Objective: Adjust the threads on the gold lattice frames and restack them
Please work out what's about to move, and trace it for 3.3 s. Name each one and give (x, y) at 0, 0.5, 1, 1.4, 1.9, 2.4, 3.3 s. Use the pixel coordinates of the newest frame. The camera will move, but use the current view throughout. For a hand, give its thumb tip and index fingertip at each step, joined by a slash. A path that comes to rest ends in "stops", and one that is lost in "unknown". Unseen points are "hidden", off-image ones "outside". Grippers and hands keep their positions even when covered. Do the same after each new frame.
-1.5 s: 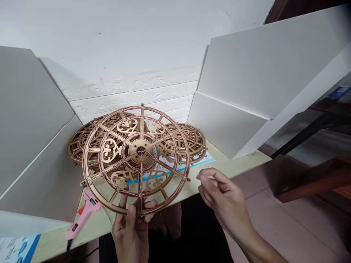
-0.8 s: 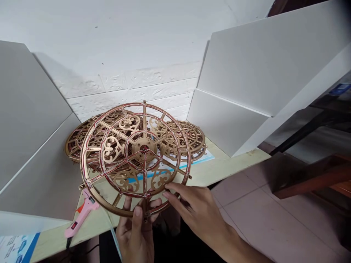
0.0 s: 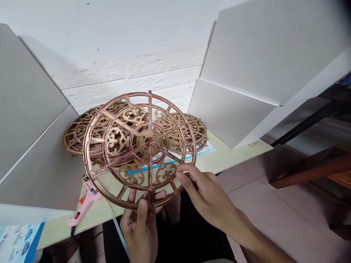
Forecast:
gold lattice frame with red threads: (147, 143) (148, 142) (145, 142) (151, 144) (158, 143) (172, 147) (176, 149)
left hand: (143, 196)/(132, 184) (147, 199)/(134, 185) (145, 199)/(133, 185) (142, 196)/(134, 182) (148, 196)/(137, 178) (158, 203)/(148, 181) (163, 200)/(151, 179)
right hand: (179, 172)/(175, 177) (174, 181)/(173, 183) (183, 170)/(180, 176) (227, 156)/(225, 171) (217, 163)/(213, 171) (195, 169)/(186, 166) (208, 174)/(206, 183)

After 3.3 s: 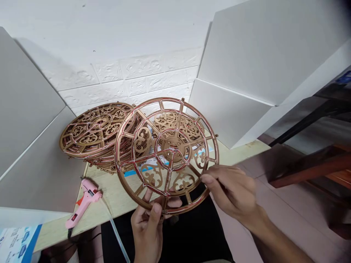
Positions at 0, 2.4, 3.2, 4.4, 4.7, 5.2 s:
gold lattice frame with red threads: (172, 150) (167, 150) (87, 122) (95, 127) stops
left hand: (157, 202)/(146, 181) (153, 202)/(153, 200) (60, 155)/(73, 146) (80, 164)/(87, 168) (106, 181)/(108, 181) (115, 160)/(112, 155)
right hand: (201, 175)/(200, 184) (149, 196)/(147, 209) (187, 145)/(185, 144) (193, 135)/(191, 135) (194, 135)/(186, 131) (191, 140)/(187, 136)

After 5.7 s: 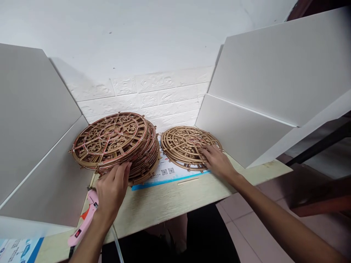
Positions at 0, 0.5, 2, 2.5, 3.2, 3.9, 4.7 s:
gold lattice frame with red threads: (190, 143) (190, 143) (190, 143) (190, 143) (201, 123) (188, 150) (183, 156)
left hand: (129, 165)/(128, 164) (106, 173)/(112, 177) (141, 223)/(132, 212) (122, 163)/(120, 163) (158, 191)/(161, 198) (166, 189)/(167, 172) (174, 188)/(177, 196)
right hand: (203, 155)/(198, 151) (203, 155)/(199, 151) (207, 155)/(200, 150) (205, 155)/(200, 151) (220, 144)/(214, 137) (210, 167)/(202, 164) (206, 171)/(200, 174)

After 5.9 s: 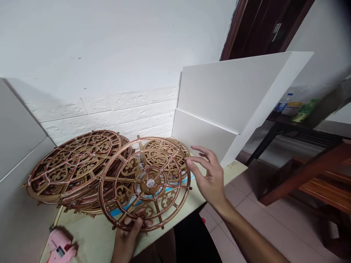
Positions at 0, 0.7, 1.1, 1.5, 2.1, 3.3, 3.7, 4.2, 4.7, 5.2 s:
left hand: (142, 215)/(144, 211) (144, 218)/(145, 213) (142, 217)/(144, 212) (141, 217)/(144, 212) (143, 219)/(146, 213) (136, 217)/(140, 212) stops
right hand: (190, 161)/(185, 160) (174, 153)/(171, 153) (214, 143)/(209, 149) (192, 153)/(188, 153) (175, 154)/(171, 154) (169, 181)/(162, 181) (172, 183)/(164, 183) (215, 153)/(217, 167) (169, 180)/(165, 183) (139, 174)/(137, 178)

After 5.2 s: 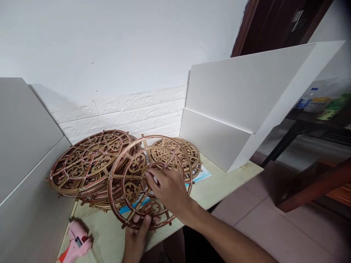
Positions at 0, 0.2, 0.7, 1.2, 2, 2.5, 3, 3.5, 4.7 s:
gold lattice frame with red threads: (152, 180) (153, 181) (154, 180) (154, 180) (157, 182) (157, 182) (159, 179) (159, 173) (146, 168)
left hand: (148, 213)/(150, 209) (149, 213)/(151, 207) (147, 214)/(151, 208) (147, 213)/(149, 207) (149, 214)/(152, 208) (148, 214)/(151, 210) (158, 228)/(154, 212) (128, 213)/(130, 200) (141, 230)/(139, 208)
right hand: (149, 172)/(147, 176) (149, 171)/(149, 178) (146, 192)/(146, 195) (157, 227)/(155, 226) (145, 181)/(142, 185) (207, 180)/(215, 173) (197, 191)/(197, 182) (201, 161)/(193, 152) (192, 174)/(187, 178)

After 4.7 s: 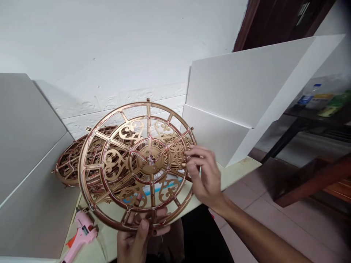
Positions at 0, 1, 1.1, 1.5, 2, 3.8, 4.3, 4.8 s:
gold lattice frame with red threads: (147, 160) (151, 162) (150, 161) (147, 160) (140, 157) (165, 171) (182, 176) (176, 183)
left hand: (143, 214)/(140, 196) (152, 218)/(148, 202) unknown
right hand: (190, 164)/(186, 167) (182, 185)/(174, 179) (182, 185)/(175, 183) (227, 157)/(223, 163) (196, 182)/(189, 182) (231, 146)/(211, 146) (222, 155)/(215, 159) (214, 169)/(209, 170)

